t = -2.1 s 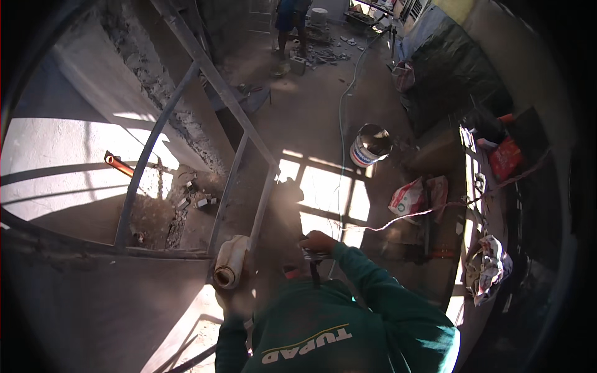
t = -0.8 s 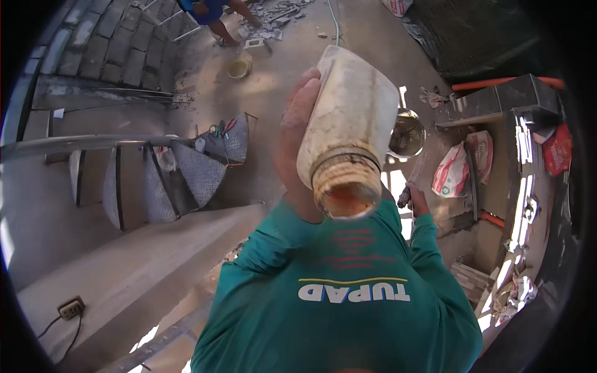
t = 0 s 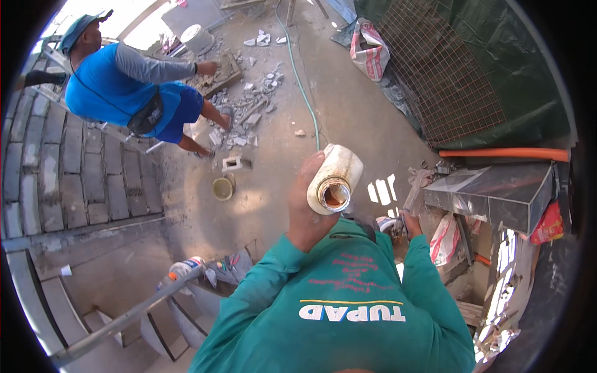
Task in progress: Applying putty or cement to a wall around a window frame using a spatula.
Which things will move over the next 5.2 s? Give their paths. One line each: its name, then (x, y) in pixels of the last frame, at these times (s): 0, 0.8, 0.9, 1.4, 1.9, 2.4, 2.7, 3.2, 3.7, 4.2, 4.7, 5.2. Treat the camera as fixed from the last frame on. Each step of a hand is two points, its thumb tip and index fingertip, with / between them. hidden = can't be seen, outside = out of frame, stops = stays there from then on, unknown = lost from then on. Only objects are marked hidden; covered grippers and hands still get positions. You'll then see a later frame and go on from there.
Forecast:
cream plastic bottle: (335, 177) outside outside outside outside outside outside outside outside outside outside outside
short stick broom: (414, 194) (402, 80) (397, 56) (358, 1) outside outside outside outside outside outside outside outside
left hand: (344, 188)/(325, 156) (329, 3)/outside outside outside outside outside outside outside outside outside outside outside
right hand: (400, 209)/(397, 216) (395, 86)/(394, 94) (391, 63)/(391, 70) (355, 6)/(355, 10) outside outside outside outside outside outside outside outside

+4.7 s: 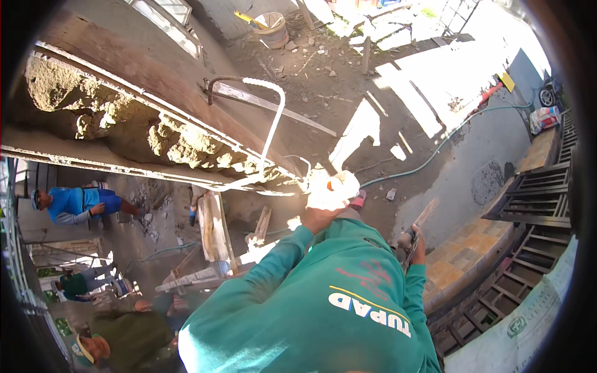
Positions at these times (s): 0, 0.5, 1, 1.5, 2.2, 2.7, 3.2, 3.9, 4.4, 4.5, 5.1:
cream plastic bottle: (336, 189) (340, 116) (326, 85) (318, 86) (288, 83) (292, 71) (287, 45) (234, 31) (237, 27) (234, 29) (222, 25)
short stick broom: (418, 222) (431, 141) (379, 56) (309, 39) (242, 55) (242, 32) (276, 27) (304, 33) outside stops
flat rectangular metal spatula: (409, 252) (435, 165) (393, 71) (348, 41) (285, 27) (280, 9) (304, 13) (301, 33) (272, 9) (265, 2) (255, 16)
left hand: (345, 199)/(339, 196) (351, 123)/(345, 113) (340, 86)/(323, 87) (331, 80)/(315, 88) (295, 74)/(285, 85) (297, 62)/(289, 73) (295, 39)/(285, 48) (243, 27)/(230, 32) (244, 22)/(234, 28) (241, 25)/(231, 31) (229, 20)/(222, 26)
right hand: (415, 224)/(408, 232) (428, 143)/(426, 153) (386, 61)/(384, 67) (330, 38)/(330, 45) (262, 41)/(253, 54) (258, 21)/(251, 33) (283, 22)/(287, 28) (313, 30)/(322, 38) (259, 8)/(276, 14) (237, 11)/(260, 14) (254, 13)/(253, 20)

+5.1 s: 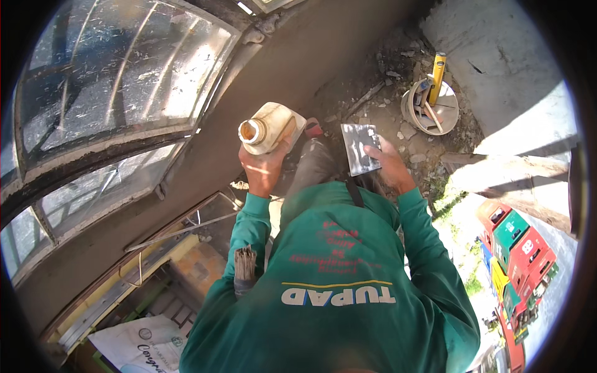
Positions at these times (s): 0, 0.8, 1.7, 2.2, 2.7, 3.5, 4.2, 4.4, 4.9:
cream plastic bottle: (271, 128) (262, 115) (267, 130) (258, 147) (265, 144) (262, 132) (263, 127) (264, 128) (259, 129)
flat rectangular metal spatula: (361, 148) (291, 60) (288, 57) (280, 51) (299, 56) (302, 38) (297, 37) (299, 39) (282, 52)
left hand: (289, 137)/(274, 121) (280, 124)/(262, 110) (284, 136)/(266, 123) (273, 159)/(259, 147) (281, 150)/(261, 142) (278, 136)/(260, 128) (281, 130)/(262, 122) (283, 132)/(263, 123) (276, 132)/(258, 126)
right hand: (362, 149)/(357, 138) (296, 55)/(300, 55) (290, 49)/(295, 46) (288, 44)/(295, 41) (299, 49)/(306, 45) (299, 23)/(309, 17) (295, 24)/(301, 18) (301, 27)/(310, 21) (280, 47)/(286, 49)

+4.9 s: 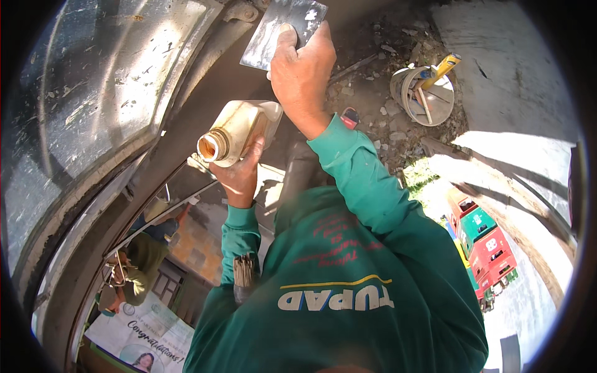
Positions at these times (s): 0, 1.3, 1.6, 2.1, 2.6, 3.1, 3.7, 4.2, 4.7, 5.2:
cream plastic bottle: (240, 131) (242, 137) (238, 138) (237, 133) (233, 133) (226, 131) (236, 128) (241, 125) (242, 128) (233, 140)
flat rectangular metal spatula: (282, 35) (297, 40) (310, 41) (274, 18) (269, 20) outside (318, 6) (315, 15) (325, 41) (295, 47)
left hand: (261, 137)/(238, 126) (261, 141)/(240, 127) (258, 143)/(236, 129) (258, 136)/(236, 125) (253, 135)/(233, 124) (244, 135)/(224, 124) (257, 133)/(235, 121) (261, 130)/(237, 117) (262, 136)/(239, 121) (254, 146)/(230, 133)
right hand: (280, 29)/(287, 32) (297, 27)/(301, 27) (308, 36)/(316, 33) (308, 35)/(273, 13) (299, 35)/(271, 12) outside outside outside (323, 27)/(331, 19) (303, 28)/(309, 25)

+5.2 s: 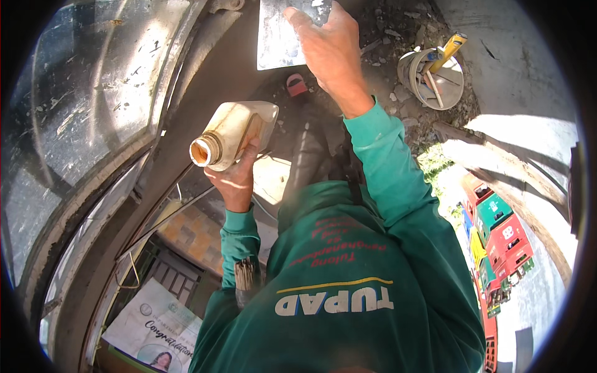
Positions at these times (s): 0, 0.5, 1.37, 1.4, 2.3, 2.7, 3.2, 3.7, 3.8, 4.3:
cream plastic bottle: (235, 134) (226, 142) (235, 140) (235, 141) (268, 154) (280, 155) (287, 160) (291, 160) stops
flat rectangular metal spatula: (289, 32) (277, 40) (284, 38) (286, 36) (271, 36) (281, 36) (262, 28) (275, 12) (277, 10) (291, 5)
left hand: (257, 139)/(232, 128) (247, 146)/(226, 134) (253, 145)/(233, 134) (254, 145)/(234, 134) (288, 163)/(274, 149) (300, 167)/(284, 156) (306, 172)/(288, 159) (311, 170)/(286, 155) (313, 168)/(286, 152) (311, 165)/(281, 149)
right hand: (294, 12)/(301, 8) (290, 22)/(294, 13) (296, 20)/(293, 11) (297, 19)/(295, 9) (278, 20)/(274, 16) (285, 26)/(289, 17) (272, 19)/(274, 10) outside outside outside

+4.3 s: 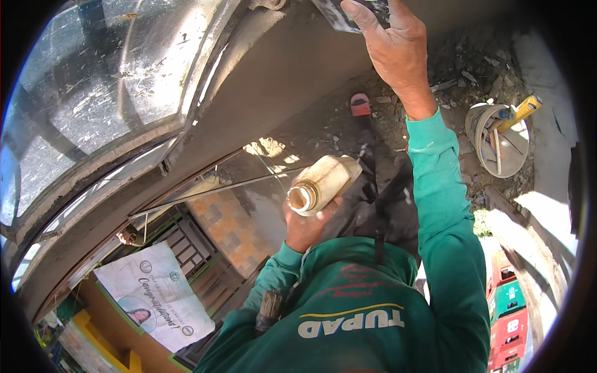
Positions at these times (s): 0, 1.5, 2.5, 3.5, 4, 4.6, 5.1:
cream plastic bottle: (323, 184) (278, 139) (274, 129) (306, 128) (341, 122) (390, 116) (340, 96)
flat rectangular metal spatula: (350, 12) (343, 13) (371, 7) hidden hidden hidden hidden
left hand: (340, 200)/(314, 172) (301, 157)/(283, 133) (291, 146)/(267, 120) (316, 145)/(291, 116) (355, 178)/(330, 146) (408, 143)/(382, 96) (361, 114)/(330, 73)
right hand: (346, 1)/outside outside outside unknown

